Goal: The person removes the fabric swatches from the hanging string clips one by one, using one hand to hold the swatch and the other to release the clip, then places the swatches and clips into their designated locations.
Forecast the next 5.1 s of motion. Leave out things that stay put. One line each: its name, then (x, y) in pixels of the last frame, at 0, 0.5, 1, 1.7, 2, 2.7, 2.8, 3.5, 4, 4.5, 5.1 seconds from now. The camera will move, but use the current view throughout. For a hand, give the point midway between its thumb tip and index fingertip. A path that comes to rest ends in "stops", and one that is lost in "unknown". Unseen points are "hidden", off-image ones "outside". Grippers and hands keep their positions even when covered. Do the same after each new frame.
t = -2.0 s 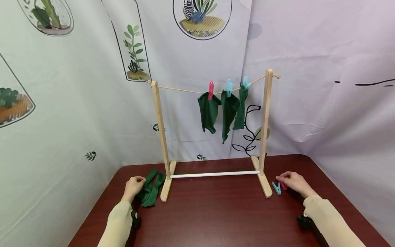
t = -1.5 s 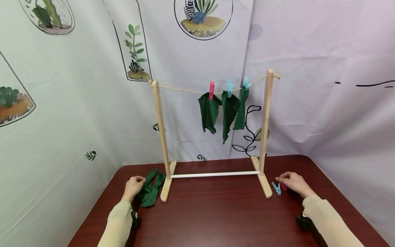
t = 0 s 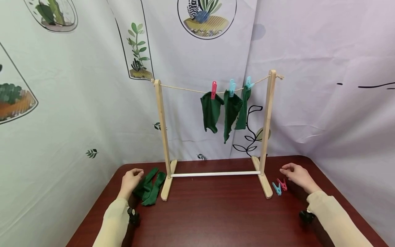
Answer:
left hand: (138, 174) (142, 168) (150, 157) (167, 148) (174, 146) (186, 118) (188, 115) (198, 97) (201, 95) (203, 97) (202, 98)
right hand: (282, 171) (277, 165) (278, 147) (264, 130) (256, 119) (237, 84) (235, 80) (214, 74) (214, 76) (211, 79) (210, 84)

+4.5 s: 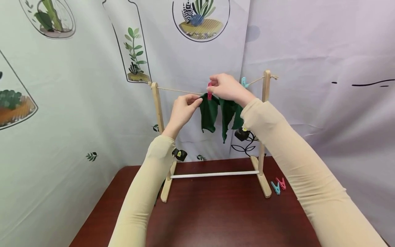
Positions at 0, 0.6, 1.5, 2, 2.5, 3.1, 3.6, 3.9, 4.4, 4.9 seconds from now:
dark green fabric swatch: (209, 110) (209, 112) (208, 112) (208, 114) (210, 115) (204, 116) (191, 113) (178, 111) (153, 111) (124, 122)
red clothespin: (210, 91) (210, 94) (209, 94) (209, 82) (209, 78) (217, 73) (239, 64) (258, 59) (282, 64) (305, 79)
left hand: (200, 98) (199, 100) (198, 99) (199, 101) (199, 102) (194, 102) (179, 98) (165, 95) (135, 94) (106, 105)
right hand: (206, 81) (206, 85) (204, 87) (205, 75) (206, 70) (213, 65) (235, 55) (256, 50) (280, 54) (306, 69)

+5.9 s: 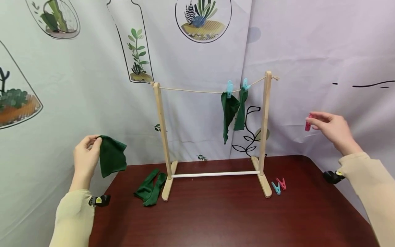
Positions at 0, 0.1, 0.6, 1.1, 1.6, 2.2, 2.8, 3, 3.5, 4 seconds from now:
dark green fabric swatch: (112, 154) (112, 158) (111, 177) (119, 183) (130, 182) (136, 183) (138, 183) (138, 184) (135, 185) (132, 187)
red clothespin: (309, 123) (308, 127) (306, 146) (305, 163) (301, 172) (299, 179) (299, 182) stops
left hand: (94, 138) (94, 142) (97, 164) (106, 173) (116, 174) (127, 175) (128, 179) (128, 179) (123, 181) (120, 182)
right hand: (308, 116) (308, 121) (307, 141) (304, 157) (300, 166) (299, 174) (298, 178) stops

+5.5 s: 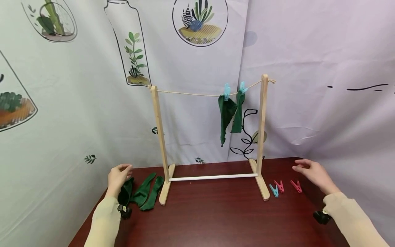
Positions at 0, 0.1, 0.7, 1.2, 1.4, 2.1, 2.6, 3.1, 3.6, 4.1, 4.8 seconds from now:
left hand: (126, 166) (128, 164) (146, 145) (165, 137) (173, 134) (192, 127) (198, 120) (206, 111) (215, 105) (218, 101) (219, 100)
right hand: (295, 166) (293, 164) (284, 146) (273, 138) (267, 136) (255, 122) (249, 100) (238, 81) (230, 82) (227, 82) (222, 85)

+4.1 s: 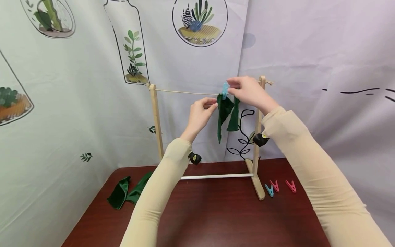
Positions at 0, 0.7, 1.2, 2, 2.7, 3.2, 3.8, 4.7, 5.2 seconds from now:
pointed dark green fabric swatch: (224, 113) (225, 118) (225, 121) (225, 121) (223, 121) (223, 122) (221, 122) (197, 121) (170, 124)
light blue clothespin: (225, 91) (224, 93) (224, 94) (224, 96) (224, 93) (226, 83) (224, 86) (253, 85) (284, 87)
left hand: (216, 102) (217, 100) (221, 97) (219, 99) (218, 100) (217, 101) (216, 101) (189, 99) (158, 100)
right hand: (226, 83) (221, 85) (221, 86) (222, 87) (222, 85) (224, 74) (223, 77) (251, 73) (283, 76)

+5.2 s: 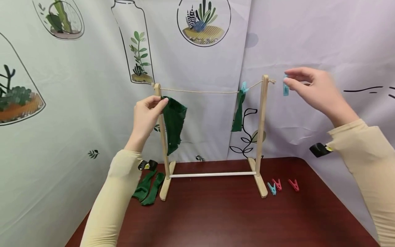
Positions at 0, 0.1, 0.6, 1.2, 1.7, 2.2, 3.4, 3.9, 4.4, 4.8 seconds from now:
pointed dark green fabric swatch: (174, 122) (168, 124) (142, 143) (122, 176) (114, 200) (105, 218) (118, 221) (118, 220) (113, 223) (113, 223)
light blue clothespin: (286, 86) (291, 87) (308, 105) (312, 132) (315, 156) (306, 178) (291, 203) (287, 208) (288, 211) (288, 213)
left hand: (163, 99) (157, 100) (124, 118) (104, 155) (98, 181) (93, 200) (120, 206) (120, 207) (112, 211) (115, 212)
right hand: (285, 75) (289, 77) (308, 96) (315, 126) (317, 152) (308, 173) (287, 196) (283, 202) (282, 204) (281, 206)

